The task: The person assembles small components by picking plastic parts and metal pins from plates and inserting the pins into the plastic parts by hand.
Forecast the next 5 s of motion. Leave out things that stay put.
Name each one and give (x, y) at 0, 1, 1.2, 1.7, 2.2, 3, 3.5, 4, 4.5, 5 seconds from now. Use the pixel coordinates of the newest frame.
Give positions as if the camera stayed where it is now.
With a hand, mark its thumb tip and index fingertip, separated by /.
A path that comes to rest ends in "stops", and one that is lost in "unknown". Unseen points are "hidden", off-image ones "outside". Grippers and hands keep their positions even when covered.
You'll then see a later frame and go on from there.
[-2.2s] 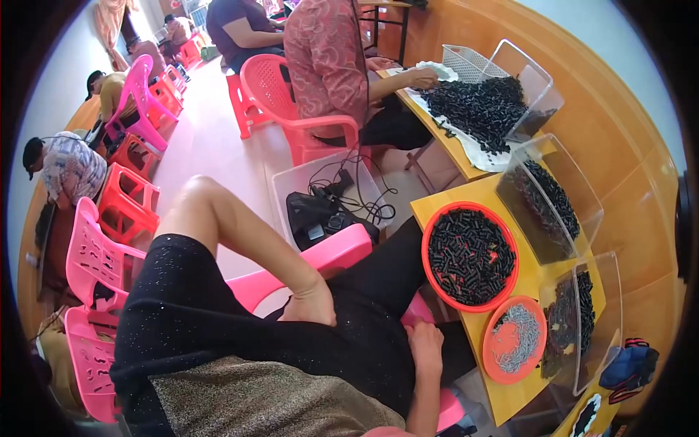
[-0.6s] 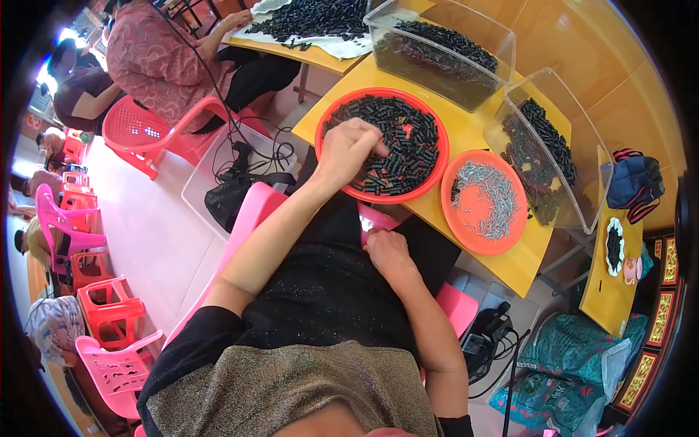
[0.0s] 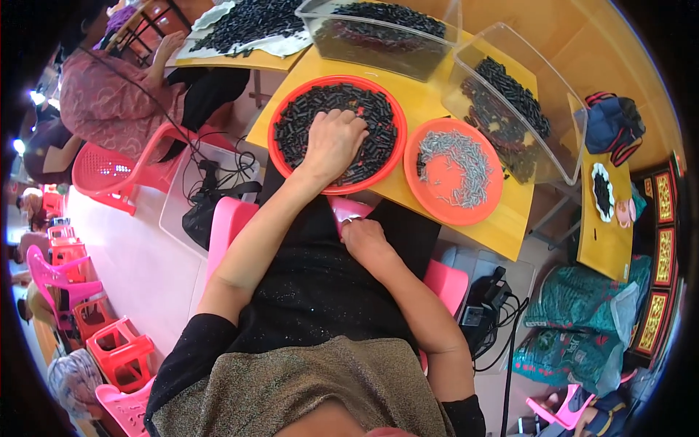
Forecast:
small black plastic part: hidden hidden hidden hidden (329, 180) (312, 174) (314, 180) (314, 182) (328, 175) (331, 180)
left hand: (367, 143)/(364, 138) (446, 166)/(442, 160) (452, 173)/(449, 167) (414, 173)/(407, 168) (330, 190)/(333, 196) (307, 181)/(321, 165) (313, 187)/(317, 166) (316, 190)/(320, 165) (317, 180)/(330, 178) (324, 186)/(338, 182)
right hand: (350, 241)/(352, 244) (349, 240)/(352, 241) (349, 240)/(352, 241) (348, 240)/(355, 238) (337, 199)/(339, 187) (345, 179)/(344, 170) (331, 190)/(328, 181) (325, 195)/(322, 180) (338, 192)/(341, 185) (343, 196)/(341, 183)

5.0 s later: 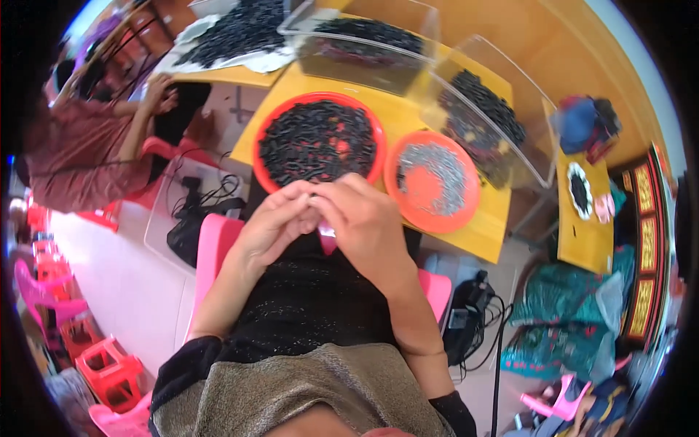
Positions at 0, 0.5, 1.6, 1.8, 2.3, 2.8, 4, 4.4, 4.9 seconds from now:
small black plastic part: (311, 197) (305, 202) (303, 201) (302, 199) (306, 203) (307, 201) (301, 195) (262, 175) (274, 174)
left hand: (305, 202)/(317, 197) (301, 208)/(315, 210) (296, 203)/(304, 208) (295, 201)/(305, 207) (300, 205)/(307, 212) (299, 201)/(309, 209) (289, 198)/(302, 199) (254, 179)/(266, 182) (265, 183)/(275, 179)
right hand: (323, 211)/(321, 199) (316, 217)/(313, 204) (519, 158)/(507, 161) (532, 163)/(517, 183) (215, 398)/(222, 389) (190, 338)/(245, 344) (265, 343)/(299, 341) (333, 172)/(336, 168) (332, 162)/(333, 160)

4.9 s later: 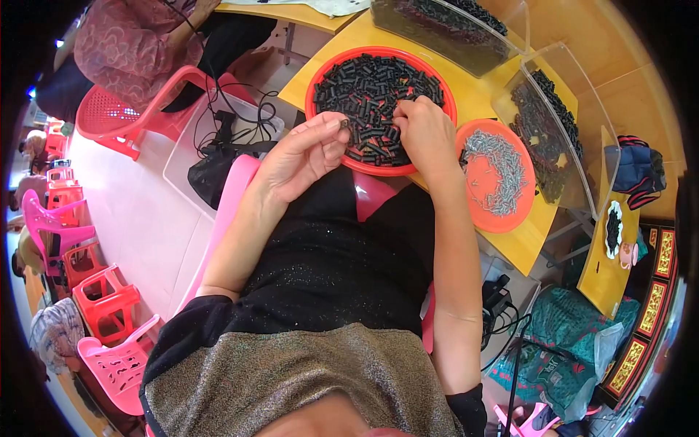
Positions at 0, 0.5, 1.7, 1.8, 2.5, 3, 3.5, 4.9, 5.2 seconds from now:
small black plastic part: (344, 123) (347, 124) (349, 125) (348, 124) (355, 134) (349, 128) (357, 140) (350, 127) (349, 129)
small black plastic part: hidden hidden (384, 110) (376, 116) (364, 140) hidden hidden hidden hidden
small black plastic part: hidden hidden hidden hidden hidden hidden hidden (396, 105) (380, 109)
left hand: (330, 131)/(343, 129) (331, 129)/(348, 125) (337, 137)/(353, 126) (336, 138)/(353, 126) (341, 137)/(358, 136) (335, 128)/(354, 138) (346, 139)/(360, 154) (338, 131)/(355, 131) (340, 131)/(356, 130)
right hand: (403, 127)/(405, 125) (394, 127)/(394, 122) (388, 129)/(396, 123) (383, 137)/(388, 126) (380, 153)/(377, 139) (414, 140)/(420, 122) (367, 159)/(369, 148) (406, 105)/(409, 106) (386, 128)/(395, 126)

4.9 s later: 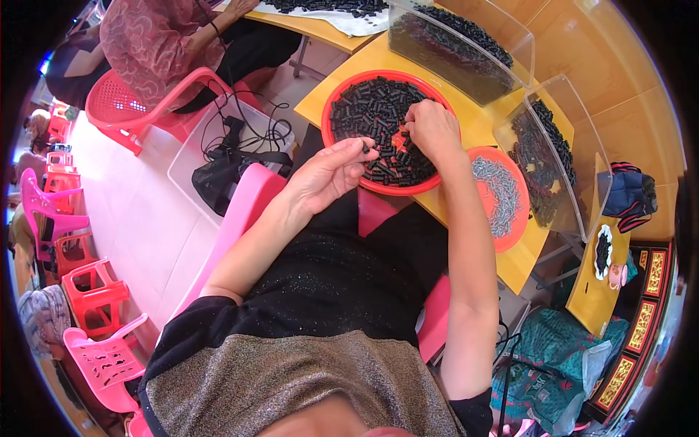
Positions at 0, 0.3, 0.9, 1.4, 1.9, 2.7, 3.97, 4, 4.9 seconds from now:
small black plastic part: (366, 147) (365, 149) (374, 159) (370, 162) (374, 168) (374, 168) (372, 161) (372, 161) (374, 168)
small black plastic part: (405, 129) (395, 133) (379, 158) (376, 154) (381, 161) (379, 156) hidden hidden hidden
left hand: (355, 150)/(370, 151) (357, 150)/(371, 150) (367, 161)/(375, 163) (366, 159)/(376, 161) (368, 165)/(380, 171) (366, 165)/(380, 170) (361, 161)/(378, 156) (361, 162)/(378, 156) (367, 170)/(381, 163)
right hand: (415, 130)/(417, 130) (399, 151)/(407, 149) (390, 173)/(393, 169) (383, 170)/(386, 161) (394, 170)/(391, 161) (389, 172)/(390, 161) (377, 189)/(384, 182) stops

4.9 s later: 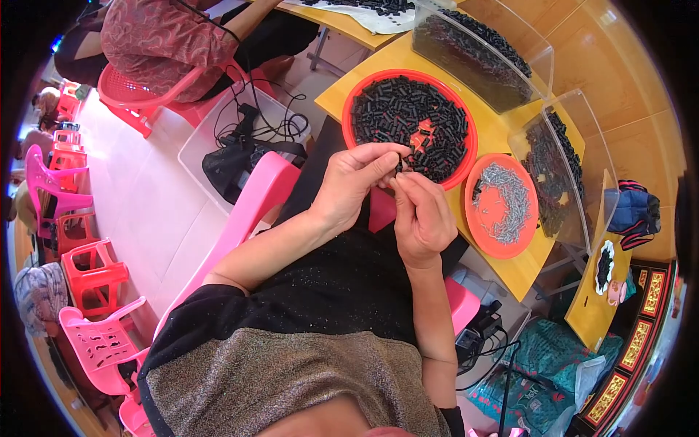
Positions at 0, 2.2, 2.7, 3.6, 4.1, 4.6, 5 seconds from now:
small black plastic part: (399, 165) (413, 173) (406, 182) (399, 203) (396, 215) (392, 259) (630, 172)
left hand: (391, 167)/(405, 161) (401, 175)/(409, 187) (397, 189)/(397, 201) (423, 244)/(423, 222) (426, 249)/(423, 220) (413, 201)/(413, 215) (417, 232)/(414, 227)
right hand: (400, 191)/(405, 184) (408, 198)/(425, 173) (397, 211)/(419, 199) (369, 235)/(396, 224) (376, 232)/(401, 229) (385, 263)/(406, 257) (623, 188)/(620, 192)

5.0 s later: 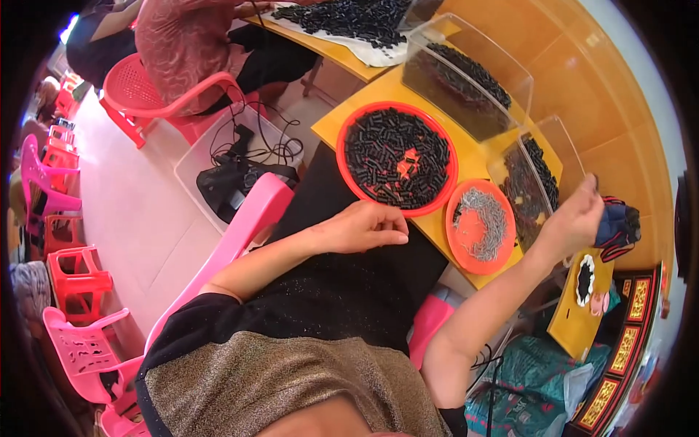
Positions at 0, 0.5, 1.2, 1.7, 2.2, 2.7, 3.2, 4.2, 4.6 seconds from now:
small black plastic part: hidden hidden hidden hidden hidden (461, 205) (469, 206) (474, 214) (476, 217)
left hand: (405, 248)/(401, 244) (387, 158)/(386, 154) (401, 148)/(399, 142) (409, 161)/(407, 155) (409, 160)/(407, 154) (456, 211)/(450, 219) (411, 156)/(407, 152) (488, 206)/(476, 204) (438, 160)/(429, 157)
right hand: (588, 196)/(587, 202) (499, 207)/(497, 212) (493, 210)/(491, 216) (494, 210)/(493, 216) (492, 211)/(492, 215) (458, 220)/(461, 209) (472, 217)/(475, 213) (480, 209)/(491, 198) (495, 213)/(497, 208)

